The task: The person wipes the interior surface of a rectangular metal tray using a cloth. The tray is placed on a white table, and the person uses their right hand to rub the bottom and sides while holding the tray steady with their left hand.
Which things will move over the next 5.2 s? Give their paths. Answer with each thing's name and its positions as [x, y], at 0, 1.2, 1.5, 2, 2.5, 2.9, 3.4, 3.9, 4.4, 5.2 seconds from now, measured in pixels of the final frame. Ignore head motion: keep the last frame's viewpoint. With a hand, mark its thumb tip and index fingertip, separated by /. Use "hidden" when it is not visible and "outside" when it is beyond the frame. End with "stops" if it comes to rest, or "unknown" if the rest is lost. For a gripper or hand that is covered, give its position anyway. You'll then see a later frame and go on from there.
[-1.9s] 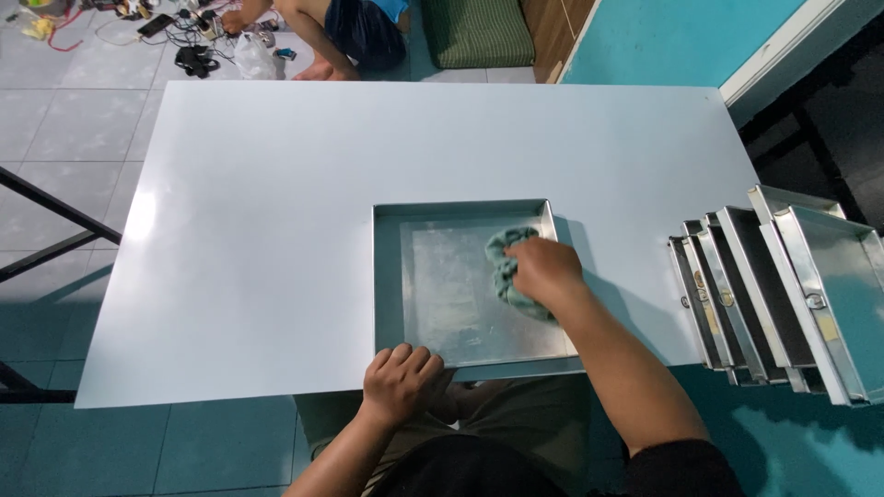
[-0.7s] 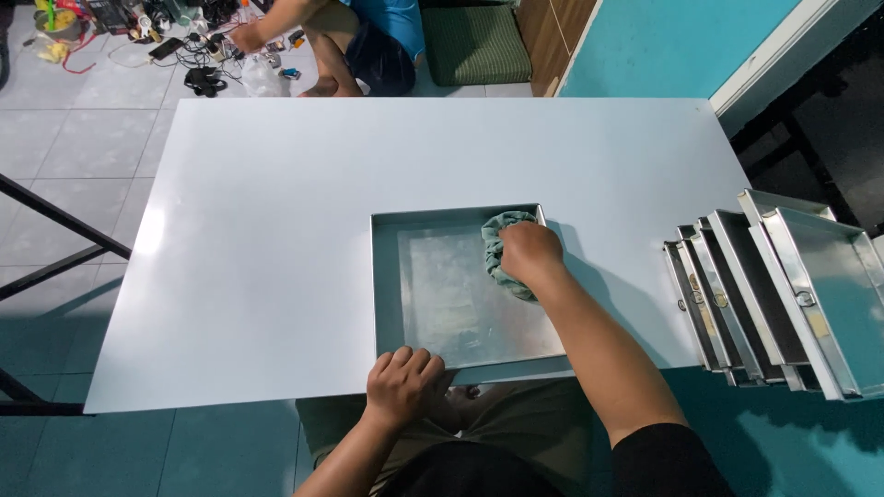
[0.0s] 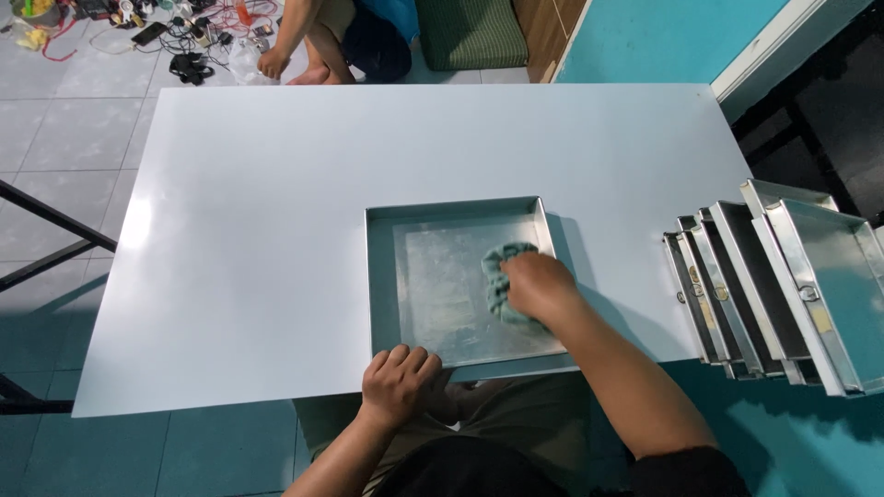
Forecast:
green cloth: [508, 282] [503, 248] [511, 292] [504, 251] [513, 302] [508, 257] [510, 294] [509, 256] [509, 282] [508, 297]
right hand: [521, 283]/[501, 267] [511, 244]/[502, 245] [521, 294]/[502, 272] [509, 246]/[504, 247] [525, 312]/[506, 287] [514, 252]/[502, 246] [521, 297]/[504, 275] [515, 255]/[502, 241] [524, 281]/[502, 261] [524, 300]/[501, 278]

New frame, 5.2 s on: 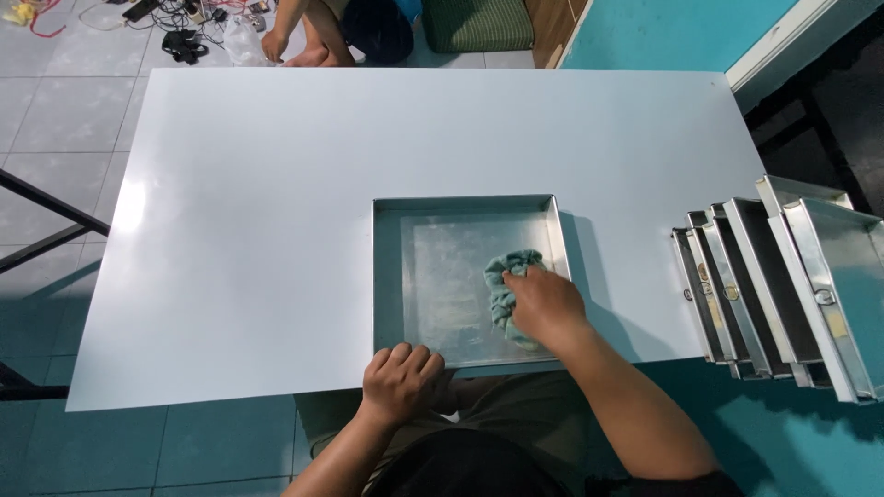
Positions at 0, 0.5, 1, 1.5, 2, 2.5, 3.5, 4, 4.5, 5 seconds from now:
green cloth: [511, 293] [512, 256] [511, 274] [514, 266] [512, 259] [512, 292] [510, 305] [502, 242] [495, 291] [497, 252]
left hand: [424, 352]/[426, 367] [440, 356]/[428, 367] [424, 350]/[427, 364] [420, 357]/[424, 373] [421, 354]/[427, 367] [443, 355]/[428, 367] [431, 354]/[428, 366] [432, 354]/[427, 368] [436, 354]/[428, 367] [427, 352]/[425, 371]
right hand: [527, 297]/[504, 273] [524, 255]/[503, 237] [532, 277]/[504, 259] [527, 264]/[508, 244] [527, 255]/[504, 238] [526, 295]/[503, 272] [525, 311]/[502, 287] [513, 238]/[496, 225] [508, 296]/[488, 274] [512, 255]/[491, 237]

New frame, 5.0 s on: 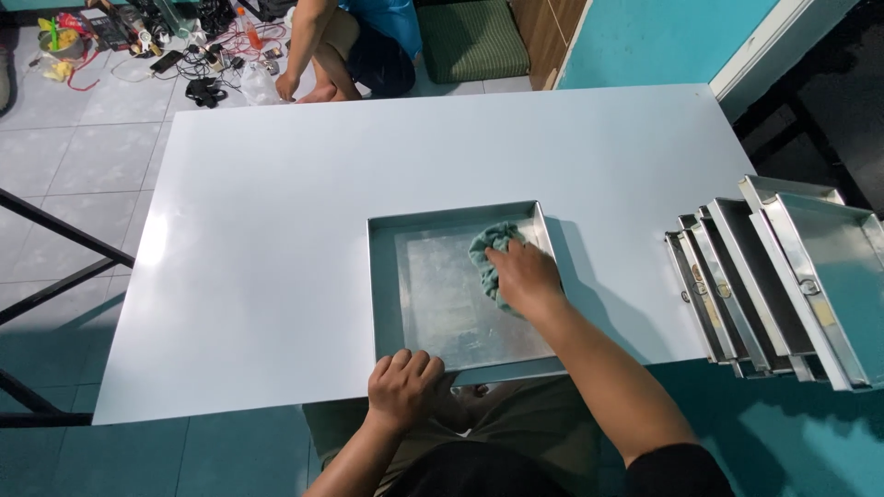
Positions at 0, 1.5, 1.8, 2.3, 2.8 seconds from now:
green cloth: [495, 262] [501, 255] [506, 292] [502, 263] [502, 293]
right hand: [508, 264]/[489, 248] [510, 252]/[493, 237] [519, 294]/[498, 274] [515, 259]/[494, 246] [521, 296]/[493, 278]

